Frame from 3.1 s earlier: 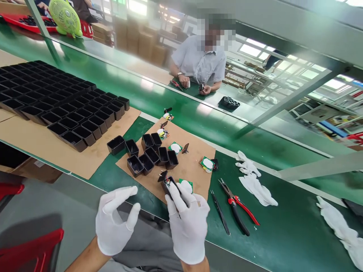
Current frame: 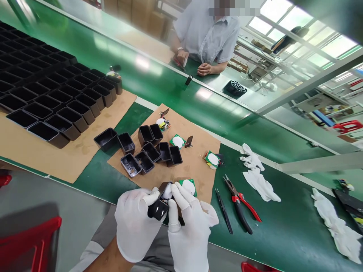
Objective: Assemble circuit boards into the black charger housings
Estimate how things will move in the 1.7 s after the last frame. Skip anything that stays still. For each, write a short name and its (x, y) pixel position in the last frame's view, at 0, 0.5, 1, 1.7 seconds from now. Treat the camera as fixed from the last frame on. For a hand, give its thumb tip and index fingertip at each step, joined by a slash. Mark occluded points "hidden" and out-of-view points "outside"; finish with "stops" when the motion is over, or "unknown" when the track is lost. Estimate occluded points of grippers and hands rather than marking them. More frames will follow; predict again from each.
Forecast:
left hand: (157, 194)/(157, 195) (156, 195)/(157, 195) (157, 194)/(156, 195) (149, 195)/(151, 175)
right hand: (176, 197)/(173, 186) (175, 197)/(174, 188) (175, 196)/(176, 187) (171, 203)/(171, 197)

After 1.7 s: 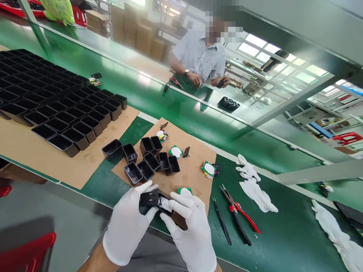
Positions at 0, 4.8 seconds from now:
black charger housing with fitted board and plug cover: (164, 205) (237, 124)
right hand: (169, 208)/(169, 201) (217, 150)/(219, 144)

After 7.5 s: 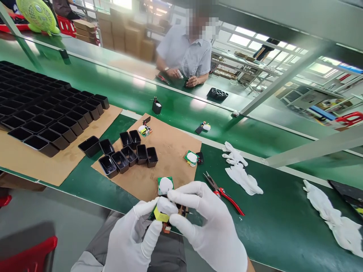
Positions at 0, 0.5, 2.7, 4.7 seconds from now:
green circuit board with white pad and plug cover: (164, 211) (167, 213) (164, 196) hidden
black rectangular charger housing: (108, 167) (108, 167) (111, 165) (146, 224)
left hand: (159, 217)/(159, 204) (160, 218)/(165, 206) (116, 167)/(101, 155) (152, 248)/(147, 194)
right hand: (168, 210)/(167, 198) (168, 205)/(164, 203) (167, 207)/(162, 180) unknown

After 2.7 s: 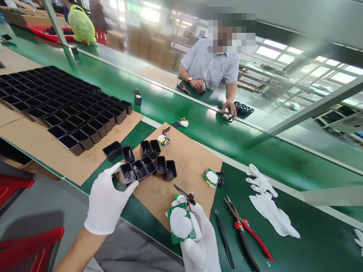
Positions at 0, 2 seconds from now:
black rectangular charger housing: (128, 174) (164, 261)
left hand: (133, 177)/(120, 162) outside/(166, 219)

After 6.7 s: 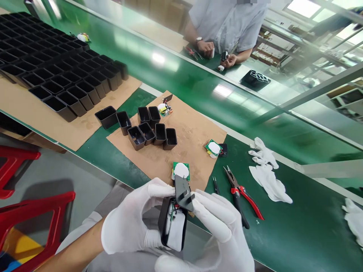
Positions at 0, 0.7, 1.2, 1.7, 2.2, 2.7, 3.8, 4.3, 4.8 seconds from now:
green circuit board with white pad and plug cover: (176, 228) (167, 214) hidden hidden hidden (168, 198) (198, 230) hidden hidden
black rectangular charger housing: hidden (165, 215) (163, 217) (172, 198) (178, 206) (168, 201) (163, 213) (168, 221) (168, 232)
right hand: (166, 254)/(196, 199) (172, 238)/(193, 213) (172, 218)/(178, 210) (178, 211)/(187, 180) (192, 214)/(190, 179) (181, 214)/(183, 190) (212, 262)/(200, 208) unknown

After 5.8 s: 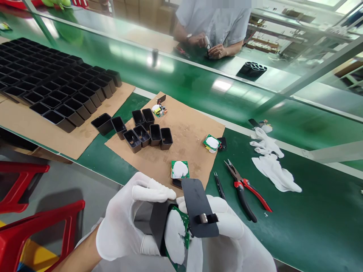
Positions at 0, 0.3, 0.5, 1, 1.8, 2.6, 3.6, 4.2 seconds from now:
green circuit board with white pad and plug cover: (177, 238) (176, 238) (176, 238) (172, 231) (175, 227) (175, 216) (220, 188) (224, 188)
black rectangular charger housing: (162, 227) (161, 227) (161, 228) (161, 227) (169, 224) (169, 214) (204, 187) (215, 189)
left hand: (175, 248)/(166, 197) (175, 252)/(167, 196) (177, 250)/(168, 196) (175, 248)/(167, 196) (181, 256)/(172, 194) (183, 231)/(166, 189) (140, 164)/(140, 160) (137, 161)/(138, 155)
right hand: (185, 209)/(178, 210) (175, 220)/(177, 213) (181, 215)/(177, 209) (179, 242)/(183, 208) (155, 254)/(181, 197) (164, 222)/(191, 202) (211, 189)/(230, 184) (219, 189)/(234, 182)

